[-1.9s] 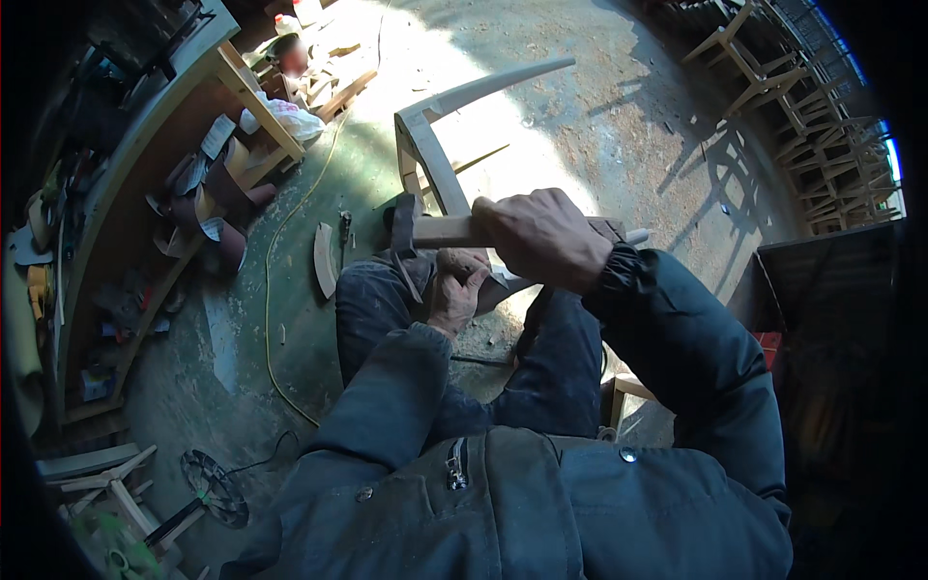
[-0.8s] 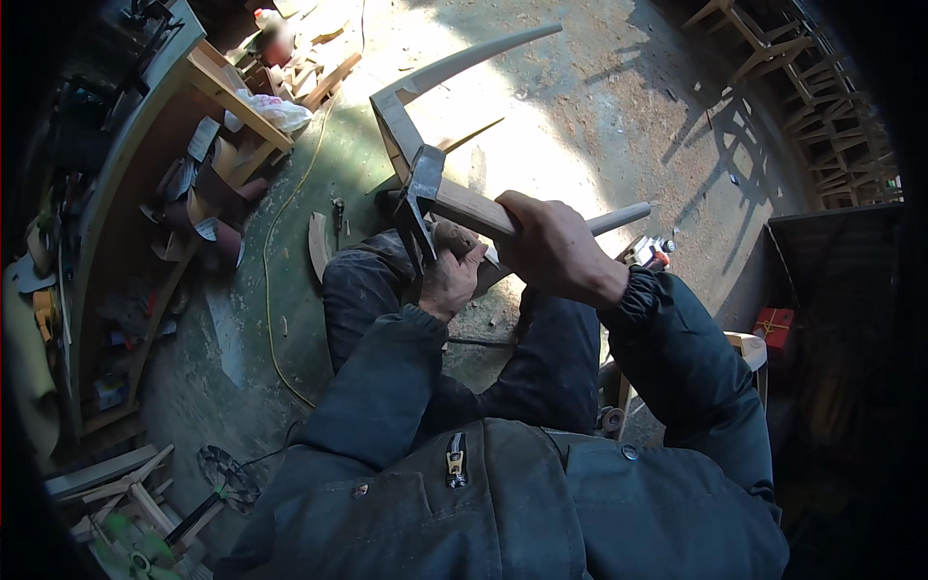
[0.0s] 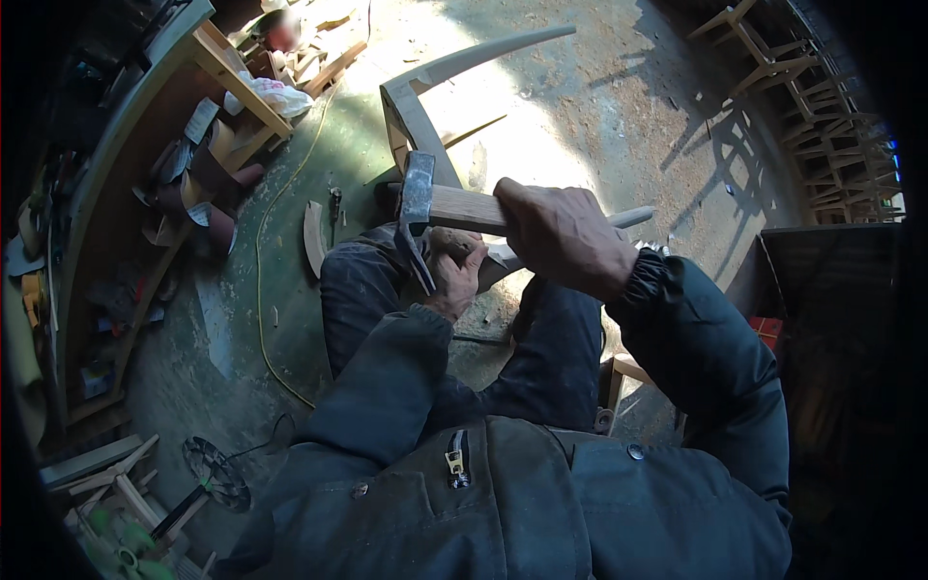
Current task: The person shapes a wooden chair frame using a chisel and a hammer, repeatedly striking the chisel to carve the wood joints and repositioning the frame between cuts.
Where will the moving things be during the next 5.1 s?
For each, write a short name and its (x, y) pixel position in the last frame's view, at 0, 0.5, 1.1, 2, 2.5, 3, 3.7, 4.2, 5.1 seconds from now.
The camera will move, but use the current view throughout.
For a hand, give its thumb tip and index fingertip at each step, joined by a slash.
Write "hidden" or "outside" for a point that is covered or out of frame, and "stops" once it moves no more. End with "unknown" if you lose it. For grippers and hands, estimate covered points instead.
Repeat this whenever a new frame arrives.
claw hammer with wooden handle: (476, 212) (467, 227) (479, 242) (631, 388) (640, 416) (614, 382) (572, 322) (551, 268) (531, 131)
wood chisel: (458, 249) (453, 261) (457, 267) (456, 219) (442, 223) (393, 235) (435, 214) stops
wooden chair frame: (422, 138) (422, 138) (422, 138) (435, 165) (439, 172) (433, 189) (441, 149) stops
left hand: (484, 250)/(462, 233) (482, 258)/(446, 235) (487, 261)/(461, 243) (483, 229)/(438, 201) (462, 230)/(438, 214) (410, 215)/(401, 209) (462, 213)/(440, 205) (464, 217)/(444, 212) (458, 213)/(440, 211)
right hand: (519, 228)/(519, 213) (503, 234)/(503, 220) (503, 245)/(501, 230) (598, 407)/(605, 402) (611, 429)/(619, 419) (584, 402)/(591, 393) (552, 352)/(559, 340) (548, 297)/(549, 271) (514, 182)/(516, 159)

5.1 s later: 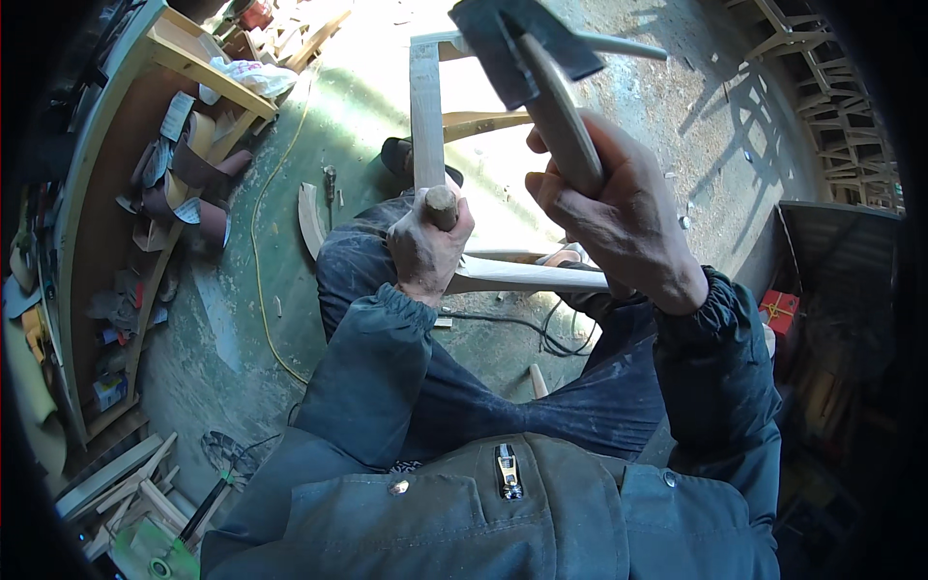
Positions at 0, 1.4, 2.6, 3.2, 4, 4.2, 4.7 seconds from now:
claw hammer with wooden handle: (558, 113) (478, 200) (518, 197) (458, 183) (526, 194) (525, 152) (469, 137)
wood chisel: (441, 212) (437, 223) (425, 227) (426, 223) (434, 236) (429, 231) (425, 228)
left hand: (464, 201)/(443, 199) (462, 208)/(449, 206) (452, 220)/(436, 214) (453, 217)/(437, 212) (460, 226)/(445, 215) (455, 226)/(436, 221) (451, 229)/(426, 206)
right hand: (538, 183)/(539, 151) (515, 197)/(520, 190) (543, 247)/(550, 222) (522, 200)/(523, 194) (555, 247)/(563, 225) (546, 223)/(562, 196) (535, 198)/(533, 177)

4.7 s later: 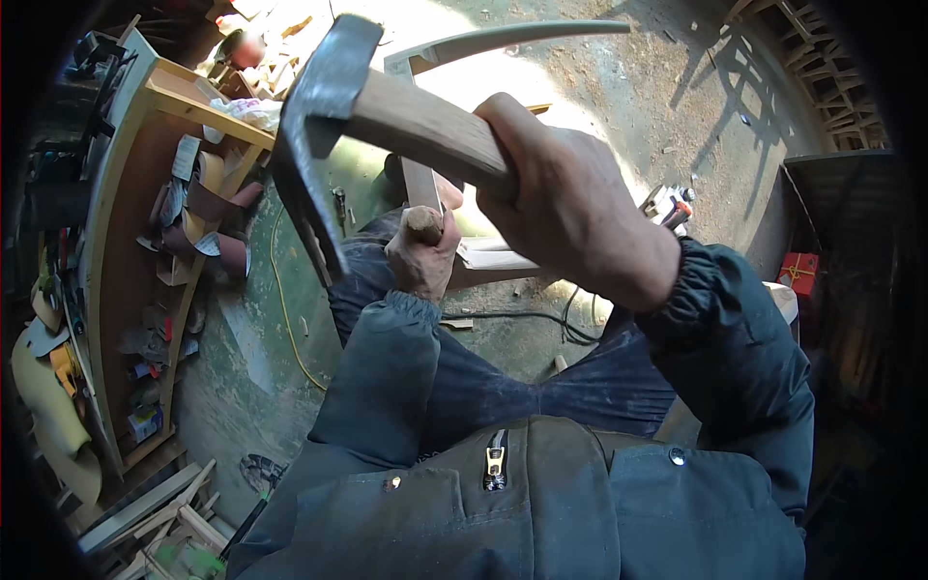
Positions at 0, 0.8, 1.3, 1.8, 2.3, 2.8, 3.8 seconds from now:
claw hammer with wooden handle: (428, 130) (500, 228) (511, 249) (444, 169) (475, 197) (524, 214) (478, 205)
wood chisel: (425, 228) (411, 211) (421, 237) (423, 233) (424, 224) stops
left hand: (450, 226)/(423, 208) (441, 202)/(430, 201) (452, 239)/(435, 228) (452, 234)/(439, 225) (442, 203)/(428, 202) (446, 218)/(434, 218) (441, 194)/(422, 180)
right hand: (496, 173)/(491, 154) (529, 271)/(534, 249) (542, 285)/(548, 266) (493, 185)/(505, 176) (519, 207)/(521, 203) (538, 262)/(543, 240) (522, 229)/(525, 215)

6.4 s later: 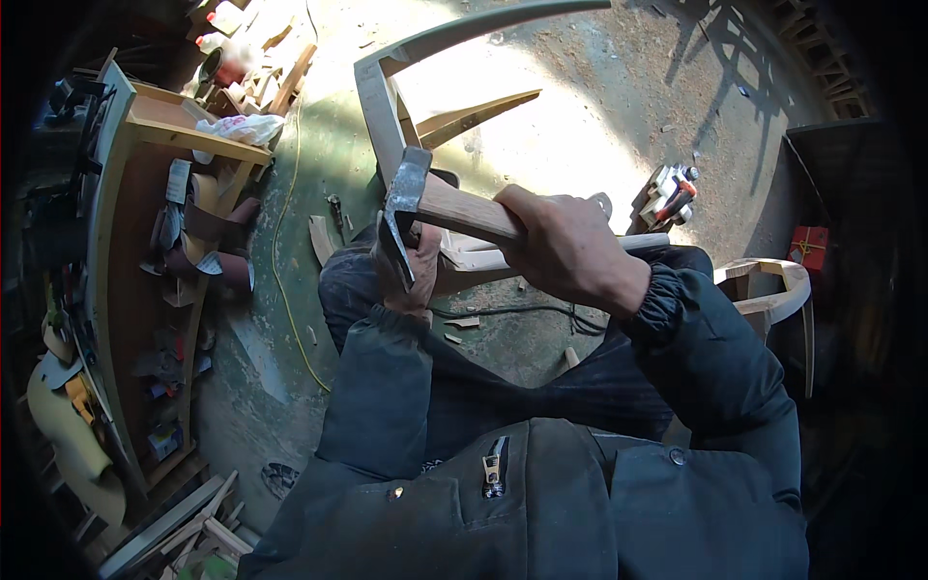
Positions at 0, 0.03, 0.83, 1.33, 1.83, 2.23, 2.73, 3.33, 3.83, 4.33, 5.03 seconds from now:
claw hammer with wooden handle: (464, 212) (467, 213) (375, 151) (538, 260) (522, 252) (519, 268) (532, 278) (530, 277) (532, 276) (567, 171) (477, 187)
wood chisel: (412, 236) (411, 235) (410, 222) (382, 237) (349, 245) (364, 242) (389, 233) (362, 254) (429, 193) (435, 190) (434, 209)
left hand: (427, 218)/(421, 223) (424, 217)/(420, 221) (436, 214)/(422, 208) (385, 217)/(377, 220) (306, 233)/(327, 234) (334, 221)/(342, 222) (346, 225)/(352, 220) (335, 223)/(345, 229) (457, 188)/(425, 179) (454, 188)/(434, 187) (451, 196)/(430, 188)
right hand: (510, 240)/(509, 217) (511, 240)/(510, 218) (453, 179)/(462, 167) (526, 291)/(530, 271) (512, 294)/(523, 279) (510, 302)/(520, 292) (522, 313)/(528, 300) (520, 311)/(526, 295) (524, 309)/(531, 296) (562, 232)/(563, 188) (523, 196)/(525, 186)

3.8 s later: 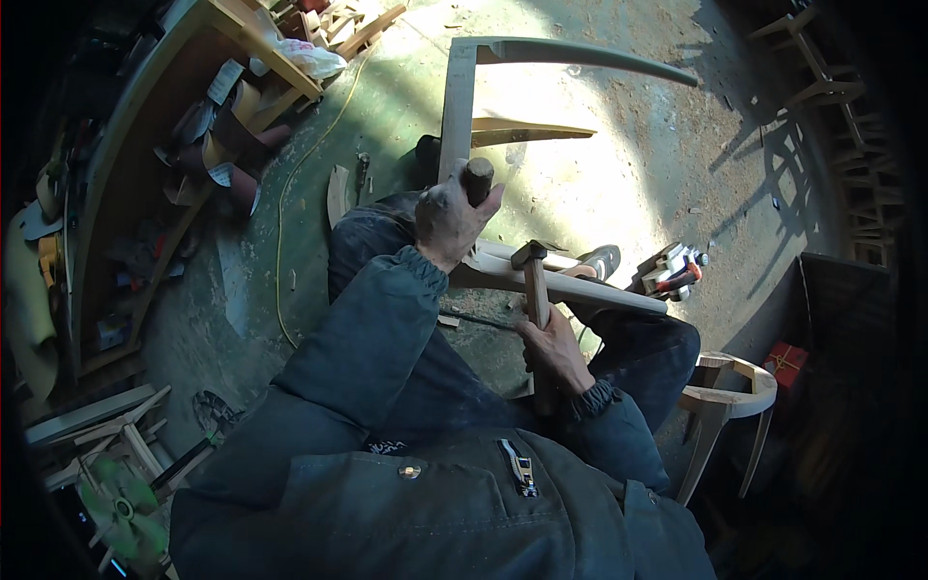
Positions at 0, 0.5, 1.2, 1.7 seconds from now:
claw hammer with wooden handle: (536, 297) (617, 215) (530, 197) (575, 241)
wood chisel: (476, 186) (481, 185) (474, 202) (456, 193)
left hand: (504, 191)/(476, 171) (500, 190)/(481, 182) (495, 196)/(477, 181) (484, 197)/(472, 191)
right hand: (519, 325)/(527, 316) (592, 266)/(608, 228) (568, 221)/(572, 214) (569, 285)/(582, 262)

